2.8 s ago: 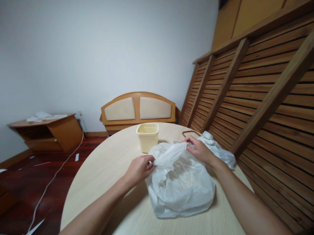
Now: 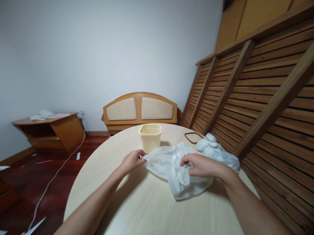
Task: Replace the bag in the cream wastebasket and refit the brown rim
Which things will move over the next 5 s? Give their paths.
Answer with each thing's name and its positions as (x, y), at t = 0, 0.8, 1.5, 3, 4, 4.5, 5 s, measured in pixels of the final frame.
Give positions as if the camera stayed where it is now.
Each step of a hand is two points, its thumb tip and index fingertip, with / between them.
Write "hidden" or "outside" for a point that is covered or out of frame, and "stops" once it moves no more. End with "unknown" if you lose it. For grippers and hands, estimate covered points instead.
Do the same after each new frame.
thin white plastic bag: (177, 171) (183, 169) (176, 180) (159, 154) (166, 145) (163, 151) (168, 152)
left hand: (144, 160)/(146, 158) (188, 184)/(183, 185) (152, 163)/(156, 158) (147, 130)/(149, 131) (145, 126)/(146, 131) (144, 131)/(144, 123) (153, 129)/(154, 129)
right hand: (190, 171)/(181, 170) (190, 158)/(180, 145) (181, 144)/(181, 146) (163, 128)/(162, 124) (167, 118)/(164, 114) (166, 130)/(168, 131) (174, 118)/(172, 123)

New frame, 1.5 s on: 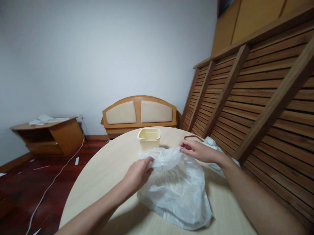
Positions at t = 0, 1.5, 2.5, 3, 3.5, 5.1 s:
thin white plastic bag: (176, 187) (158, 159) (164, 151) (161, 157) (167, 157) (167, 156)
left hand: (150, 170)/(154, 164) (146, 135)/(148, 136) (143, 131)/(144, 136) (143, 136)/(143, 128) (152, 134)/(153, 134) unknown
right hand: (180, 150)/(180, 151) (161, 133)/(160, 129) (165, 123)/(162, 119) (164, 134)/(166, 136) (172, 123)/(170, 128) (171, 134)/(169, 134)

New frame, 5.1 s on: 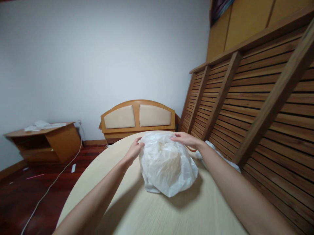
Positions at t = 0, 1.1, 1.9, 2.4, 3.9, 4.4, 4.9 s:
thin white plastic bag: (166, 163) (161, 162) (160, 165) (162, 169) (161, 178) (162, 183) (158, 177)
cream wastebasket: hidden hidden hidden hidden (158, 158) (161, 164) (159, 160)
right hand: (170, 140)/(168, 139) (170, 145)/(169, 142) (163, 143)/(161, 144) (153, 155)/(151, 149) (164, 147)/(161, 142) (169, 157)/(165, 146) unknown

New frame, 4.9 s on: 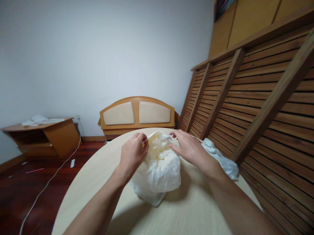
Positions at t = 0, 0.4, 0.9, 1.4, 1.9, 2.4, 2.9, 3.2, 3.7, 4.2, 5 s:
thin white plastic bag: (157, 172) (156, 180) (163, 186) (159, 186) (159, 182) (166, 185) (160, 181) (162, 181) (159, 184) (157, 185) (163, 186)
cream wastebasket: (158, 155) (156, 158) (159, 164) (158, 162) (156, 164) (161, 164) (158, 164) (158, 164) (157, 168) (155, 167) (159, 165)
left hand: (145, 142)/(145, 143) (148, 144)/(148, 145) (153, 148)/(154, 149) (151, 145)/(151, 146) (151, 147)/(152, 148) (155, 151)/(156, 152) (150, 148)/(151, 148) (148, 149)/(151, 148) (155, 153)/(153, 144) (146, 146)/(148, 148) (147, 148)/(148, 147)

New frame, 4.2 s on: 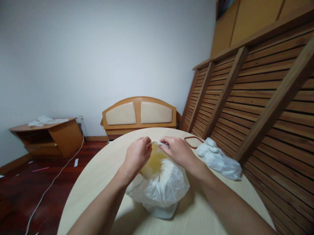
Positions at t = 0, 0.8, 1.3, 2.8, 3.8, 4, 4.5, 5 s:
thin white plastic bag: (159, 183) (165, 184) (167, 186) (166, 194) (164, 195) stops
left hand: (149, 146)/(150, 147) (149, 147)/(151, 147) (150, 148)/(150, 150) (152, 152)/(150, 148) (151, 150)/(150, 152) (150, 150)/(149, 152) (155, 151)/(155, 145) (149, 150)/(151, 146)
right hand: (161, 146)/(159, 144) (167, 142)/(168, 136) (168, 143)/(167, 143) (168, 146)/(166, 146) (165, 145)/(163, 146) (169, 144)/(170, 148) (163, 146)/(159, 146) (162, 147)/(161, 145)

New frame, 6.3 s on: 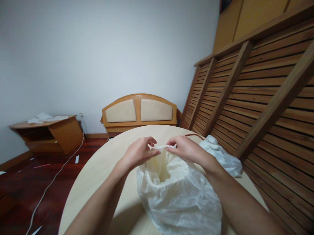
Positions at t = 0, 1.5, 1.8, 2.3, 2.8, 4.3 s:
thin white plastic bag: (177, 193) (162, 163) (162, 163) (160, 163) (162, 164) (158, 167)
cream wastebasket: (161, 170) (162, 166) (162, 168) (160, 168) (162, 169) (157, 160)
left hand: (159, 151)/(156, 147) (152, 158)/(154, 156) (154, 161)/(159, 152) (151, 161)/(154, 156) (154, 162)/(157, 156) (144, 153)/(144, 153)
right hand: (167, 148)/(166, 150) (175, 157)/(168, 152) (174, 160)/(166, 155) (171, 162)/(165, 152) (176, 159)/(169, 155) (172, 160)/(167, 148)

